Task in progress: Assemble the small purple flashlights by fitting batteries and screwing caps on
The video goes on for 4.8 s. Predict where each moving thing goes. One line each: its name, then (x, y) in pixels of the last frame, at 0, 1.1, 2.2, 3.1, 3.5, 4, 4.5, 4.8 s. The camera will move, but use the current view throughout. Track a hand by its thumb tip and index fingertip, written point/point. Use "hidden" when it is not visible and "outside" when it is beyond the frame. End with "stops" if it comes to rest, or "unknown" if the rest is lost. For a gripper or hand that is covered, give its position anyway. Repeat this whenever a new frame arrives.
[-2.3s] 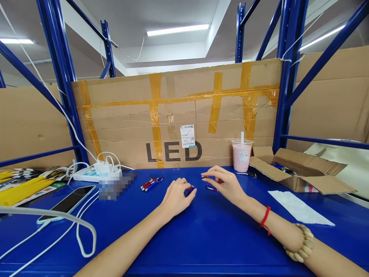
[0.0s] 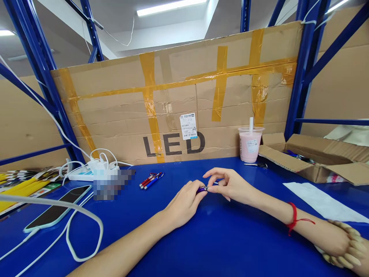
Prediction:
left hand: (204, 192)/(205, 195) (205, 193)/(210, 197) (205, 193)/(209, 196) (206, 193)/(212, 192) (202, 186)/(207, 186) (204, 187)/(211, 189) stops
right hand: (205, 189)/(203, 180) (205, 197)/(210, 194) (206, 196)/(210, 195) (206, 196)/(213, 198) (203, 186)/(210, 193) (208, 187)/(205, 186) (209, 186)/(207, 189) (206, 187)/(208, 191)

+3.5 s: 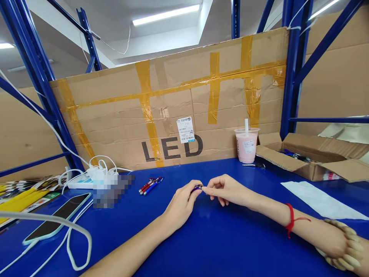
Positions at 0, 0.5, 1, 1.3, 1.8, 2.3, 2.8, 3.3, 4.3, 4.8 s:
purple flashlight body: (197, 188) (201, 189) (200, 191) (199, 194) (197, 196) (197, 195) (199, 194) (196, 192) (192, 191) (188, 192)
small silver flashlight cap: (201, 187) (204, 189) (204, 191) (204, 193) (205, 196) (205, 194) (205, 194) (203, 191) (199, 188) hidden
left hand: (200, 189)/(205, 189) (202, 190)/(209, 192) (202, 192)/(209, 196) (203, 194)/(209, 195) (204, 197)/(205, 198) (204, 197)/(205, 195) (204, 195)/(207, 195) (202, 194)/(204, 194) (195, 191)/(198, 192) (192, 192)/(195, 193)
right hand: (201, 190)/(209, 196) (205, 190)/(203, 189) (206, 190)/(206, 192) (204, 191)/(207, 194) (205, 197)/(208, 198) (204, 195)/(207, 197) (205, 194)/(207, 196) (203, 192)/(205, 194) (201, 189)/(200, 191) (201, 182)/(199, 191)

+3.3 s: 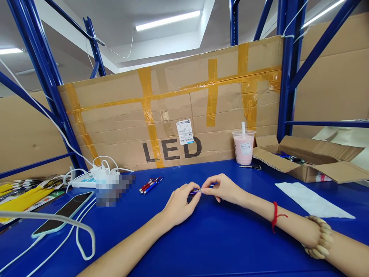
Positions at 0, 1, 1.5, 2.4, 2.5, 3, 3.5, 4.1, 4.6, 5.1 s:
purple flashlight body: (194, 192) (189, 190) (186, 191) (179, 186) (178, 185) (175, 182) (179, 187) (183, 192) stops
left hand: (199, 193)/(201, 193) (193, 190)/(195, 191) (190, 191)/(192, 192) (184, 184)/(186, 187) (183, 183)/(185, 186) (179, 180)/(183, 184) (183, 187)/(186, 190) (186, 193)/(190, 192) (188, 193)/(192, 190) (191, 188)/(192, 189)
right hand: (200, 191)/(202, 193) (198, 188)/(197, 190) (198, 181)/(196, 190) (199, 189)/(193, 185) (199, 191)/(193, 185) (199, 187)/(197, 180) (201, 183)/(199, 177) (202, 183)/(200, 178) (199, 188)/(198, 183) (196, 193)/(195, 190)

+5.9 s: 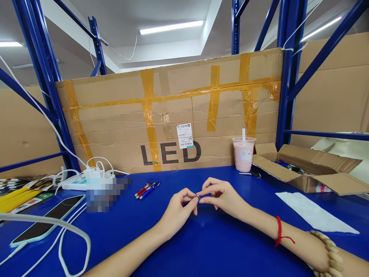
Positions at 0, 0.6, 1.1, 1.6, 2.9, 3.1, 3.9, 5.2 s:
left hand: (201, 196)/(198, 203) (203, 200)/(198, 204) (202, 200)/(198, 203) (201, 201)/(202, 205) (201, 204)/(204, 203) (202, 202)/(205, 200) (200, 199)/(207, 197) (198, 197)/(202, 196)
right hand: (199, 201)/(196, 197) (200, 204)/(199, 200) (200, 203)/(198, 200) (205, 198)/(202, 200) (200, 201)/(203, 202) (200, 199)/(202, 200) (199, 198)/(203, 200) (200, 191)/(202, 194)

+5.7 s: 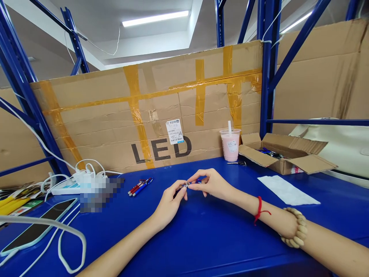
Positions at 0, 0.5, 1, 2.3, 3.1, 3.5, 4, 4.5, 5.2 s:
left hand: (188, 185)/(192, 187) (188, 186)/(192, 188) (189, 190)/(192, 196) (187, 186)/(189, 187) (187, 187)/(190, 188) (188, 187)/(191, 186) (188, 187)/(191, 187) stops

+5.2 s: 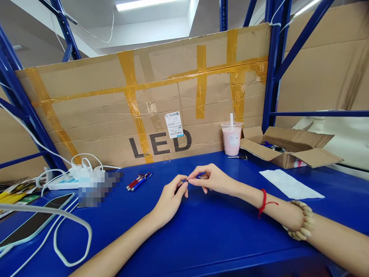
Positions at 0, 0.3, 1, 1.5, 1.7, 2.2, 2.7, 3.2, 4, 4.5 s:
small silver flashlight cap: (187, 179) (187, 178) (197, 208) (197, 206) hidden hidden hidden hidden hidden hidden
left hand: (189, 181)/(192, 183) (188, 180)/(191, 176) (187, 179)/(190, 179) (185, 177)/(188, 177) (187, 178)/(190, 179) stops
right hand: (189, 181)/(187, 182) (189, 179)/(186, 181) (188, 185)/(188, 185) (195, 217)/(191, 209) (193, 207)/(194, 201) (192, 194)/(193, 194) (195, 191)/(192, 190) (194, 190)/(194, 192) (194, 182)/(192, 187) (193, 183)/(192, 189)

